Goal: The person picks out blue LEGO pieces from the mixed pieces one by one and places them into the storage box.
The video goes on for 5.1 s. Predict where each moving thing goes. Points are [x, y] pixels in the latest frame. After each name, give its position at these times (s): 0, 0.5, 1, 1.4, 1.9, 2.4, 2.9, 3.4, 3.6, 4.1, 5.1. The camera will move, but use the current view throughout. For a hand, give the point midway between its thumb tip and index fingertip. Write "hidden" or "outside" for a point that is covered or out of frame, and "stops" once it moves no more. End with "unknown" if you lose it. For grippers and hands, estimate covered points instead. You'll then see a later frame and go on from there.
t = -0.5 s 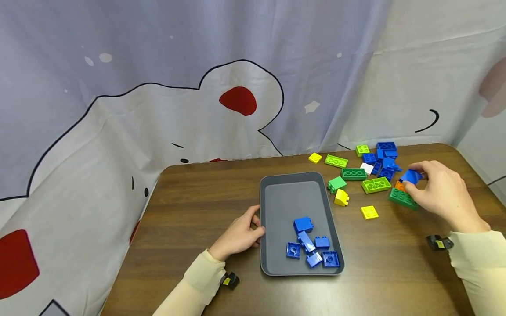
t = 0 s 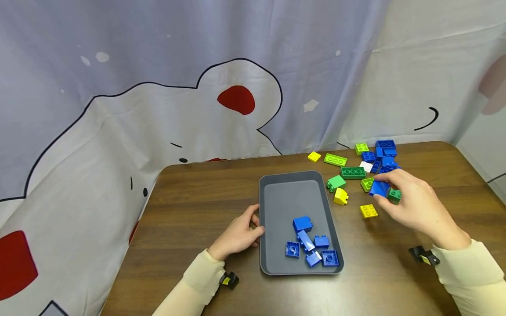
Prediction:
blue square brick: [380, 188] [349, 212] [329, 232] [322, 241] stops
right hand: [369, 189] [339, 210] [320, 231] [313, 240] [310, 238] [311, 236] [327, 227] [352, 207] [360, 196] [375, 174] [386, 167]

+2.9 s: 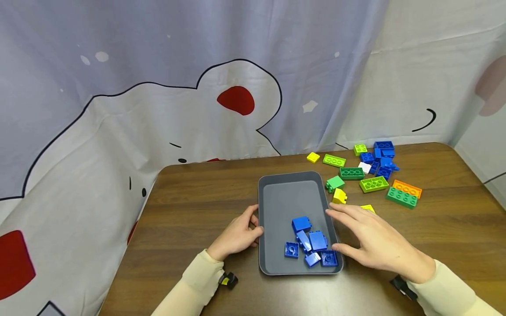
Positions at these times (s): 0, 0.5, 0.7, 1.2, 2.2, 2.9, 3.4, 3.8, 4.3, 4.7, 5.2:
blue star-shaped piece: [395, 168] [395, 168] [395, 168] [395, 168] [395, 167] [394, 170] [355, 188] [332, 204] [324, 214] [322, 218] [318, 221]
right hand: [326, 227] [350, 207] [359, 196] [373, 174] [384, 168] [386, 171] [348, 189] [325, 204] [317, 214] [314, 218] [310, 218]

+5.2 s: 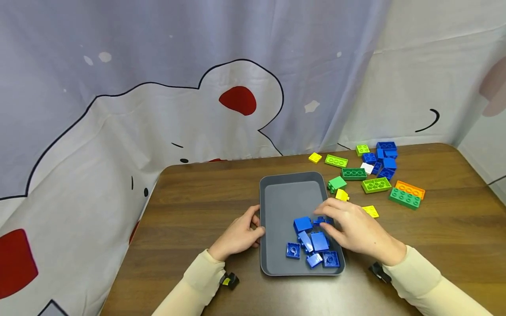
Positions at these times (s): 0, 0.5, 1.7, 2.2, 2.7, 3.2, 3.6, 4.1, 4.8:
blue square brick with hollow underside: [386, 174] [386, 174] [386, 174] [386, 174] [387, 172] [388, 170] [403, 170] [382, 176] [341, 199]
right hand: [312, 219] [309, 217] [311, 216] [337, 183] [373, 167] [380, 170] [390, 167] [373, 175] [331, 198]

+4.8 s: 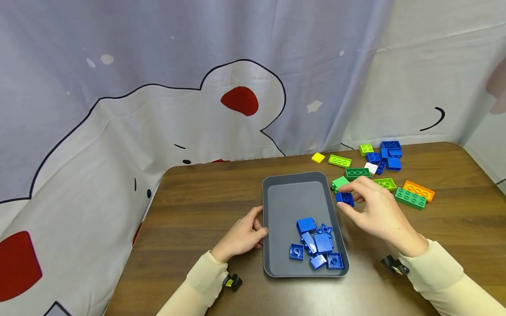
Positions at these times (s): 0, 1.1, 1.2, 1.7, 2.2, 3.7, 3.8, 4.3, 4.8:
blue square brick with hollow underside: [345, 199] [319, 215] [312, 211] stops
blue narrow brick: [394, 163] [394, 163] [394, 163] [394, 163] [394, 163] [395, 170] stops
right hand: [335, 199] [310, 218] [312, 218] [341, 205] [367, 183] [386, 171] stops

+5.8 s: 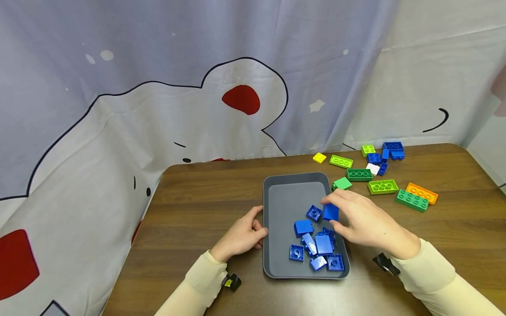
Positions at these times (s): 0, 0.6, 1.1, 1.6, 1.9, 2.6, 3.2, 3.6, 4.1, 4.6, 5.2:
blue narrow brick: [330, 212] [324, 221] stops
small blue brick: [383, 169] [383, 169] [383, 169] [383, 169] [383, 169] [383, 169] [383, 167] [385, 169] [387, 170] [378, 176] [342, 203]
right hand: [322, 212] [313, 222] [309, 221] [323, 215] [335, 203] [362, 174] [372, 169] [375, 170] [375, 171] [367, 176] [332, 205]

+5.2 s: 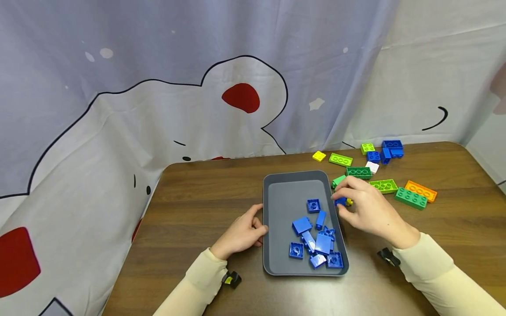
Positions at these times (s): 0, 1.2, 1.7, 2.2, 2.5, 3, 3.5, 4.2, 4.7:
small blue brick: [342, 201] [301, 260] stops
blue narrow brick: [386, 155] [386, 155] [386, 155] [386, 155] [386, 155] [383, 158] [381, 159] [368, 162] [334, 192]
right hand: [332, 202] [292, 253] [310, 224] [338, 192] [354, 174] [367, 160] [373, 160] [361, 165] [330, 191]

